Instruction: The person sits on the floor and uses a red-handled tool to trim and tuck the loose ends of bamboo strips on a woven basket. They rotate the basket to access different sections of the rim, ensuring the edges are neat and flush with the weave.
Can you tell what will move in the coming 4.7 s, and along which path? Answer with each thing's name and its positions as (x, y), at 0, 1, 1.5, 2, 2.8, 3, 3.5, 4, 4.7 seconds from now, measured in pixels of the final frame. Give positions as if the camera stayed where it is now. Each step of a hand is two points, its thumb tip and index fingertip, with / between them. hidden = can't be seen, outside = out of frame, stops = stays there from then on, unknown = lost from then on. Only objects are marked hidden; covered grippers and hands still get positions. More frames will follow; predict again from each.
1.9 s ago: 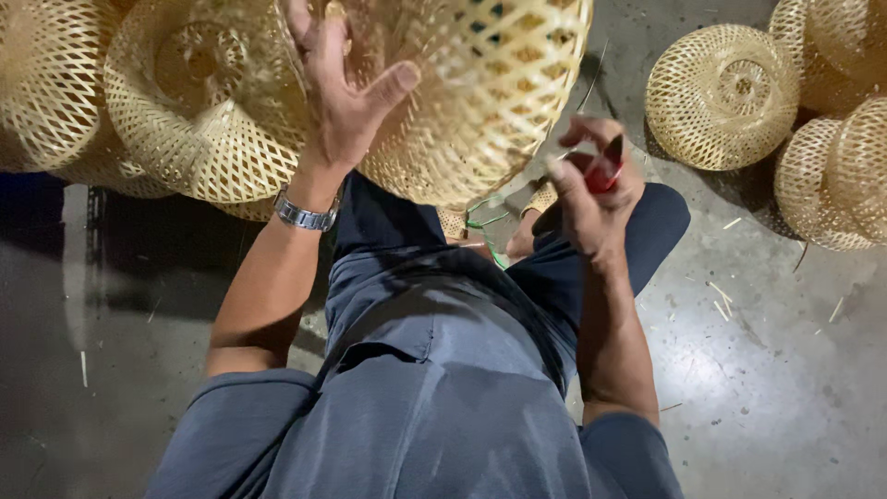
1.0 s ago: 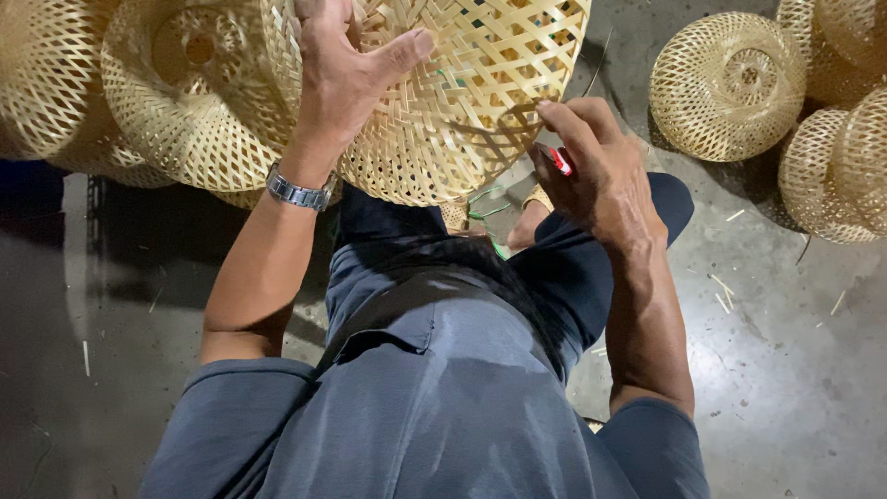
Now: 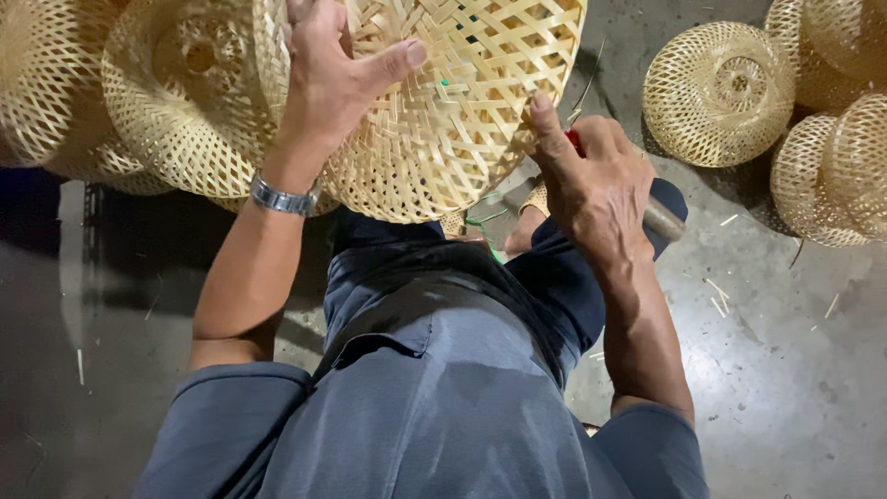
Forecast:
woven bamboo basket: (420, 86) (429, 59) (426, 52) (421, 53) (435, 66) (438, 66) (461, 39) (417, 47) (447, 48)
red-handled knife: (599, 164) (563, 187) (549, 176) (598, 146) (598, 149) (603, 142) (617, 145) (581, 158) (562, 175)
left hand: (413, 66)/(360, 55) (417, 79)/outside (425, 18)/(379, 6) (438, 35)/outside (444, 62)/(403, 12) (441, 67)/(405, 15) (393, 11)/outside outside outside
right hand: (539, 148)/(536, 101) (582, 129)/(550, 130) (535, 135)/(522, 146) (563, 120)/(576, 78) (542, 131)/(571, 78) (533, 137)/(567, 80) (583, 120)/(582, 102) (548, 131)/(556, 113) (552, 129)/(541, 132)

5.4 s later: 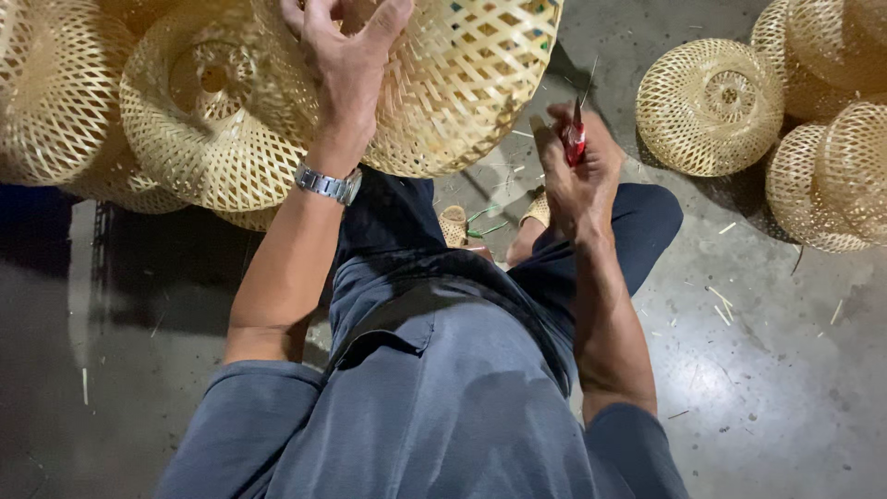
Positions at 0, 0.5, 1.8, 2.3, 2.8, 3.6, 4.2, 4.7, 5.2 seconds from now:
woven bamboo basket: (416, 64) (428, 65) (438, 69) (469, 78) (473, 79) (459, 31) (445, 33) (436, 47) (438, 46)
red-handled knife: (574, 152) (579, 138) (593, 151) (618, 139) (592, 157) (623, 171) (506, 234) (545, 187) (562, 159)
left hand: (399, 16)/outside (405, 28)/(375, 14) (415, 50)/(374, 34) (396, 63)/(388, 49) (397, 64)/(390, 50) (369, 36)/(367, 16) outside outside outside
right hand: (547, 125)/(551, 109) (519, 114)/(555, 86) (556, 122)/(573, 97) (545, 153)/(595, 85) (520, 177)/(562, 106) (592, 149)/(623, 95) (510, 177)/(492, 181) (536, 147)/(530, 158) (545, 120)/(546, 102)

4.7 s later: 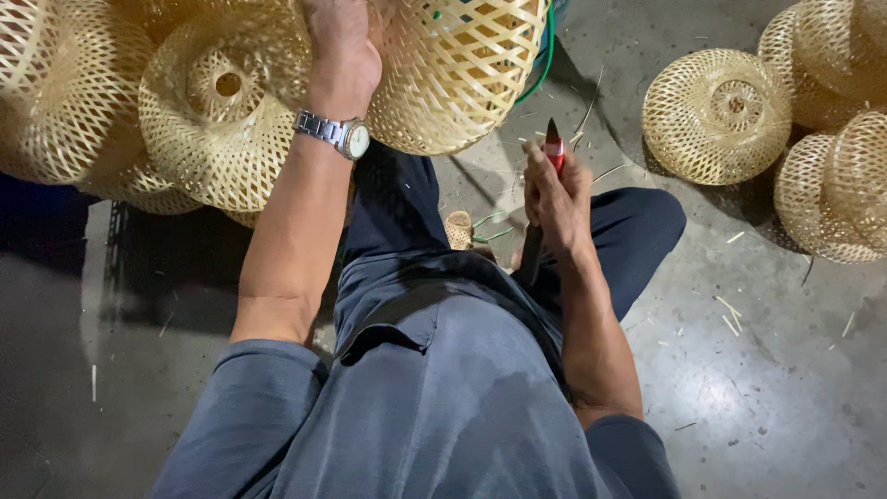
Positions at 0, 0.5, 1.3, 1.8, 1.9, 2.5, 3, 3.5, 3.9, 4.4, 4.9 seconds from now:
woven bamboo basket: (441, 58) (442, 57) (455, 44) (429, 36) (438, 32) (428, 65) (432, 63) (437, 48) (444, 59) (431, 63) (453, 52)
red-handled knife: (545, 191) (560, 164) (549, 167) (565, 171) (568, 168) (549, 132) (536, 148) (572, 151) (584, 131) (584, 139) (569, 155)
left hand: outside outside outside (393, 24)/outside (392, 15)/outside (393, 10)/outside (406, 18)/(340, 4) (412, 17)/outside (420, 30)/(374, 25) (441, 17)/outside (432, 23)/outside
right hand: (535, 152)/(530, 163) (544, 126)/(545, 109) (518, 130)/(533, 111) (543, 126)/(545, 119) (549, 120)/(549, 107) (502, 123)/(528, 85) (494, 138)/(513, 111) (541, 119)/(558, 100) (547, 99)/(564, 77) (541, 127)/(542, 95) (538, 143)/(544, 105)

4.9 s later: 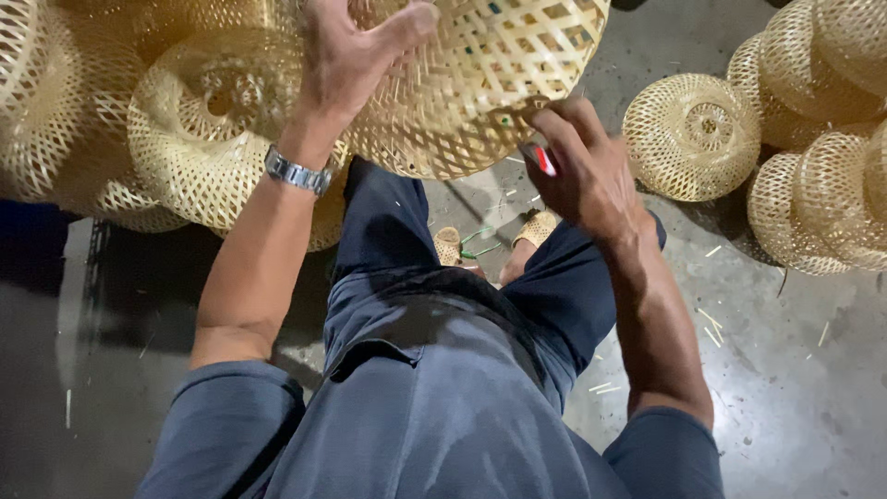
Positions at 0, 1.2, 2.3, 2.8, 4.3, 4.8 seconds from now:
woven bamboo basket: (443, 67) (440, 90) (445, 76) (448, 64) (448, 56) (406, 46)
red-handled knife: (557, 165) (572, 139) (572, 145) (574, 186) (550, 190) (507, 251)
left hand: (423, 38)/outside (409, 23)/(404, 1) unknown
right hand: (527, 154)/(533, 117) (545, 142)/(540, 90) (535, 140)/(548, 98) (551, 147)/(548, 137) (548, 141)/(538, 155) (510, 206)/(495, 209)

